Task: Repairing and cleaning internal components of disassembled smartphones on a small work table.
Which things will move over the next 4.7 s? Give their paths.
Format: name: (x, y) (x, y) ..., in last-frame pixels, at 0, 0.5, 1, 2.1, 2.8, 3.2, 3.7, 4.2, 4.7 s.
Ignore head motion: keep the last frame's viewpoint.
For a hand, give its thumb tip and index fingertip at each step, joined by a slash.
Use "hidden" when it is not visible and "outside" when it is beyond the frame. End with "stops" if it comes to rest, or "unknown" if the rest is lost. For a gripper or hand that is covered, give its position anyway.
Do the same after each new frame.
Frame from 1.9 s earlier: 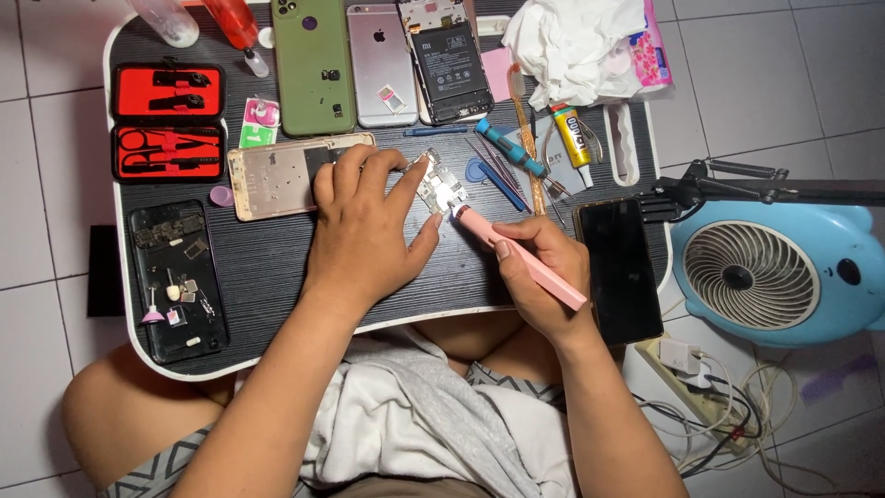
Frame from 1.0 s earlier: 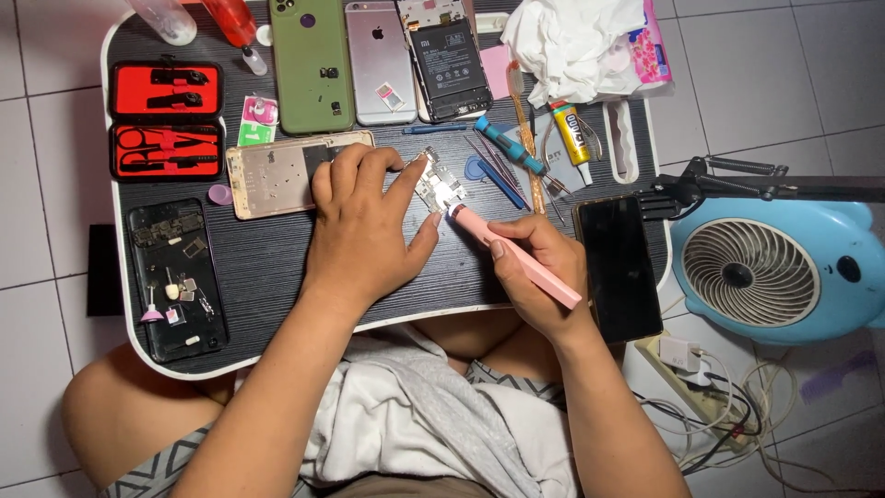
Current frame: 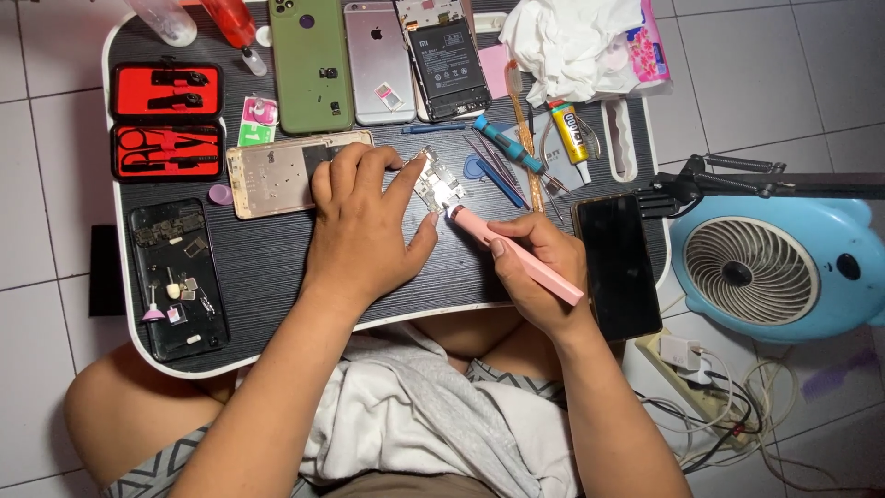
pink pen-shaped rotary tool: (514, 255) (516, 257) (517, 257) (486, 276) stops
right hand: (495, 243)/(491, 231) (497, 245)/(493, 233) (499, 245)/(493, 231) (457, 261)/(464, 243) (463, 258)/(469, 245) stops

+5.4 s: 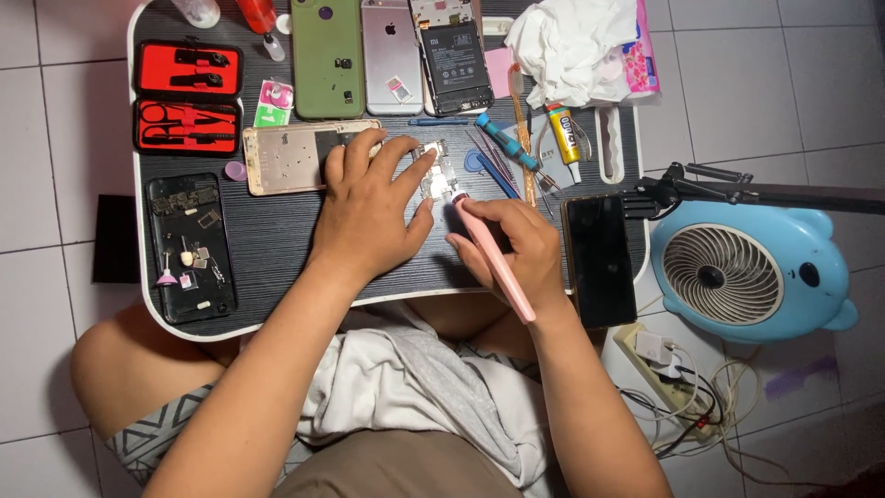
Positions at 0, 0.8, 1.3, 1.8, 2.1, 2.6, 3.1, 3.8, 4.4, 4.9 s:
pink pen-shaped rotary tool: (494, 257) (495, 251) (495, 250) (496, 247) (499, 249) (501, 245) (508, 240) stops
right hand: (455, 236)/(462, 205) (453, 226)/(460, 208) (453, 225)/(459, 207) (455, 221)/(461, 206) (455, 223)/(461, 206) (459, 218)/(465, 201) (468, 212)/(471, 197) stops

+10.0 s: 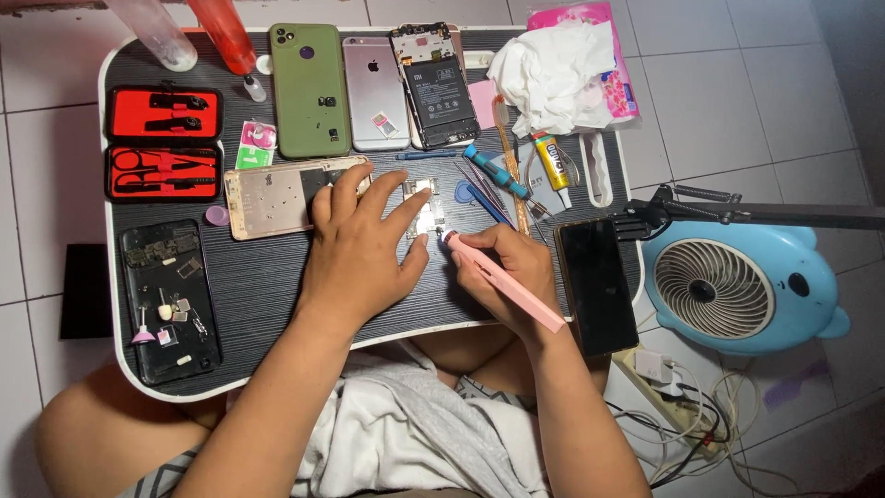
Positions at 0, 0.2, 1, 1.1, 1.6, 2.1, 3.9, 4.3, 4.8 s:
left hand: (418, 234)/(426, 194) (420, 234)/(426, 195) (421, 233)/(427, 194) (421, 233)/(427, 194) (421, 233)/(427, 195) (421, 232)/(427, 193) (50, 358)/(34, 378) (112, 411)/(113, 373) (63, 356)/(31, 359)

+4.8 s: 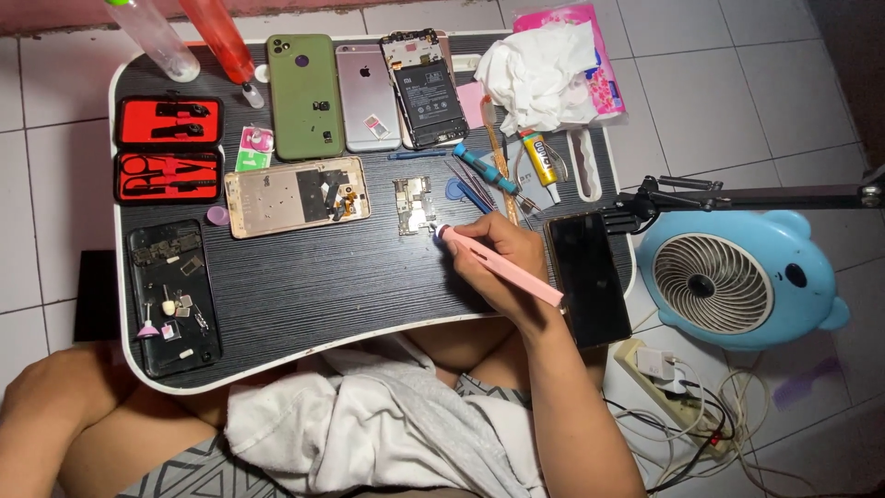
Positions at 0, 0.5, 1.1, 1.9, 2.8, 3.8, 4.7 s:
pink pen-shaped rotary tool: (499, 264) (500, 264) (498, 265) (501, 265) (483, 300) (472, 299) (472, 298)
right hand: (454, 243)/(456, 233) (450, 251)/(457, 241) (451, 253)/(457, 242) (453, 243)/(455, 234) (449, 273)/(458, 256) (441, 273)/(451, 262) (445, 271)/(451, 263)

